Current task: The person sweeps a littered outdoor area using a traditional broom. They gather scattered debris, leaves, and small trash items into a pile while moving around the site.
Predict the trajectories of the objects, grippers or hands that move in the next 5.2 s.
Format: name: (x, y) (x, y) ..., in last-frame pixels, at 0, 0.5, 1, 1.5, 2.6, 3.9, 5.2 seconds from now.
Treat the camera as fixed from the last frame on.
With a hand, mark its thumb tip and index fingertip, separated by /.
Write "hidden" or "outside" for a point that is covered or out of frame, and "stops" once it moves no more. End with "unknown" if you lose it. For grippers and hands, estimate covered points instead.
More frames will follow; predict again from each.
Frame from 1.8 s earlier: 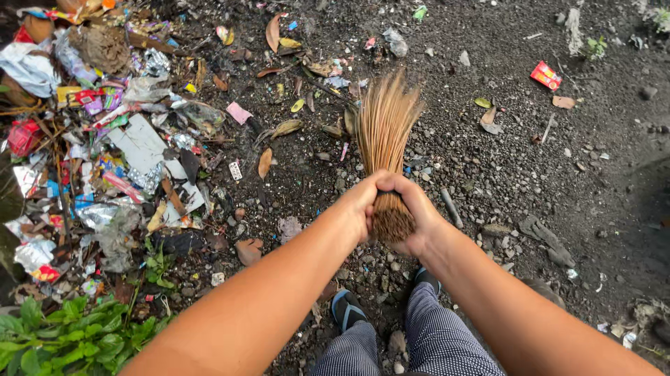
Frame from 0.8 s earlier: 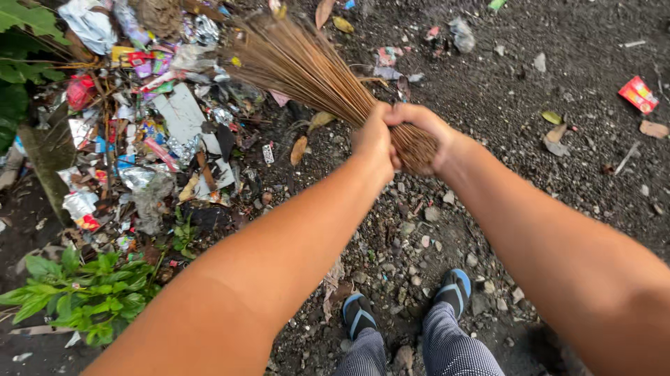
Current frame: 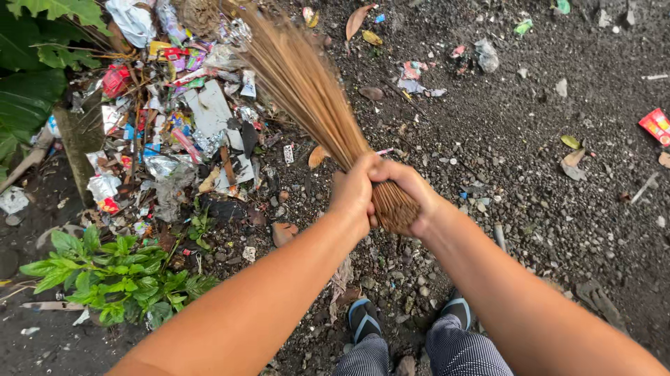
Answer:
brown stick broom: (327, 115) (328, 127) (356, 192) (305, 159) (211, 179) (649, 161) outside
left hand: (374, 158)/(375, 175) (369, 154)/(376, 165) (342, 187)/(361, 205) (337, 198)/(346, 211) (269, 191)/(278, 205) (506, 188)/(499, 194) outside/(660, 125)
right hand: (371, 171)/(359, 183) (370, 167)/(361, 177) (332, 202)/(319, 211) (335, 216)/(326, 224) (267, 208)/(260, 223) (650, 238)/(634, 241) outside

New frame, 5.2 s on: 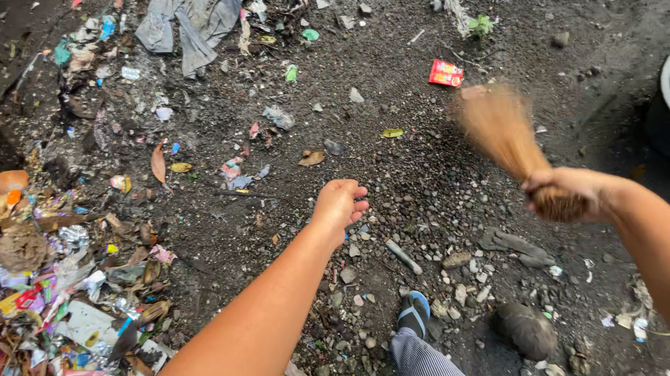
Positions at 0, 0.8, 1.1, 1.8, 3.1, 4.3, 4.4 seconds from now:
brown stick broom: (516, 149) (507, 118) (511, 127) (524, 133) (408, 179) (370, 191) (384, 184)
red and yellow snack wrapper: (446, 74) (436, 74) (278, 95) stops
left hand: (354, 182)/(358, 182) (354, 182)/(357, 183) (364, 177)/(366, 177) (361, 192)/(364, 193) (312, 205)/(317, 202) (305, 230)/(312, 228) (299, 233)/(306, 230)
right hand: (526, 181)/(526, 193) (540, 168)/(550, 159) (607, 222)/(617, 197) (612, 238)/(624, 218) (482, 272)/(486, 258) (466, 285)/(462, 259) (463, 279)/(463, 260)

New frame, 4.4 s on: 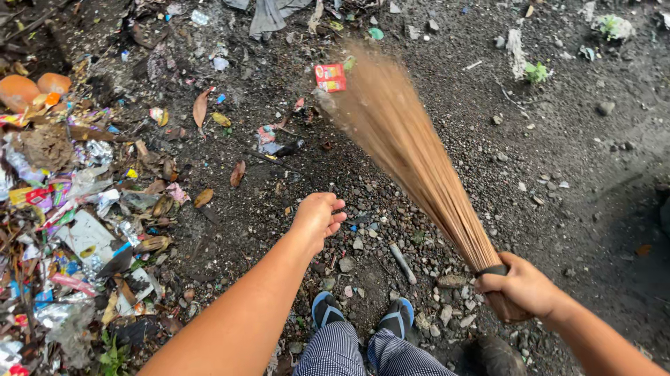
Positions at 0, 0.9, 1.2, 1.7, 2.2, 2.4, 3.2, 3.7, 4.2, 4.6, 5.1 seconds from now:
brown stick broom: (424, 178) (430, 204) (393, 176) (391, 188) (367, 96) (307, 115) (236, 145) (196, 188) (147, 136) (90, 192) (129, 150)
red and yellow snack wrapper: (330, 77) (330, 77) (330, 77) (330, 77) (330, 77) (286, 77) (133, 162) stops
left hand: (333, 199)/(338, 199) (328, 205)/(333, 205) (333, 202)/(337, 202) (298, 212)/(303, 211) (262, 198)/(270, 197) (246, 201)/(253, 201) (266, 175)/(288, 185) (203, 195)/(220, 208) (183, 161)/(210, 166) (126, 176)/(148, 179) (139, 157)/(161, 157)
right hand: (475, 280)/(477, 265) (419, 259)/(422, 262) (467, 272)/(471, 254) (432, 233)/(437, 243) (367, 121)/(374, 121) (346, 139)/(345, 144) (297, 178)/(298, 187) (187, 208)/(189, 224) (183, 180)/(189, 187) (124, 188)/(131, 197) (129, 171)/(136, 184)

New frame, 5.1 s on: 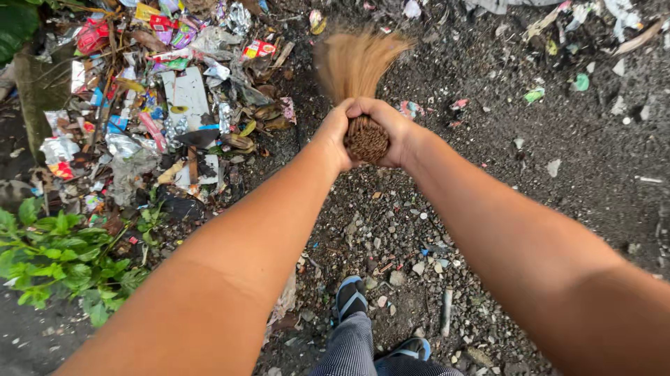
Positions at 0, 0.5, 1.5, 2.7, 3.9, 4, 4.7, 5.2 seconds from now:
brown stick broom: (358, 86) (338, 107) outside outside outside outside outside outside
left hand: (358, 97)/(375, 111) (357, 138)/(369, 154) (626, 166)/(603, 164) outside outside outside outside outside
right hand: (349, 111)/(338, 125) (354, 172)/(347, 181) outside outside outside outside outside outside

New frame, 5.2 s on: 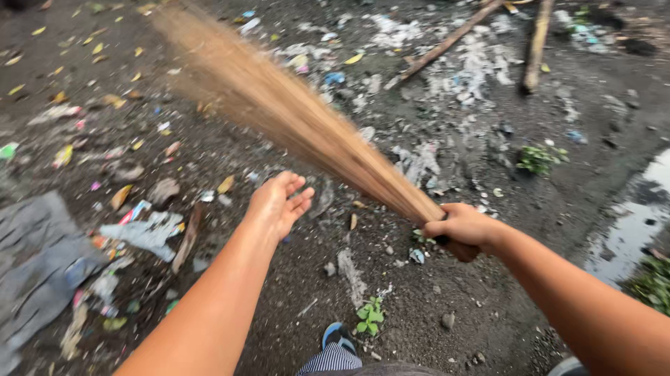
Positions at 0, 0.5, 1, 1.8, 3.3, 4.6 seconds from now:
brown stick broom: (319, 136) (378, 226) (360, 200) (247, 219) (118, 353) outside
left hand: (292, 173)/(296, 177) (234, 280)/(237, 282) (277, 273)/(279, 273) outside outside outside
right hand: (426, 233)/(429, 228) (378, 243)/(381, 246) (403, 239)/(401, 244) (284, 247)/(287, 246) (154, 369)/(155, 350) outside

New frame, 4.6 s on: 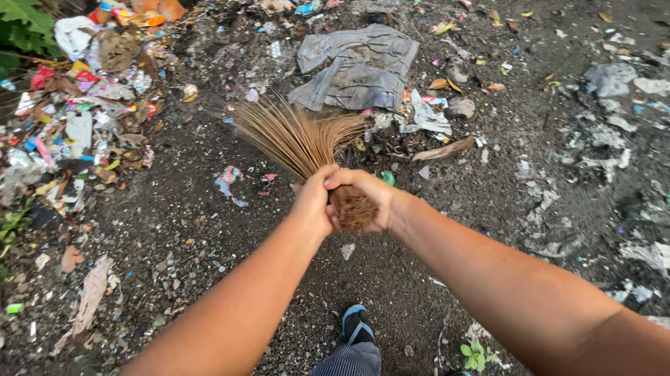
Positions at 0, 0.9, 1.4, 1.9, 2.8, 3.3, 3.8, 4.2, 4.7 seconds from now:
brown stick broom: (312, 157) (313, 114) (382, 155) (540, 218) outside outside outside outside outside
left hand: (333, 160)/(328, 166) (352, 150)/(326, 153) (407, 169)/(415, 180) (544, 195)/(555, 203) outside outside outside outside unknown
right hand: (329, 180)/(323, 189) (350, 170)/(341, 178) (402, 183)/(395, 203) (644, 233)/(604, 245) outside outside outside unknown

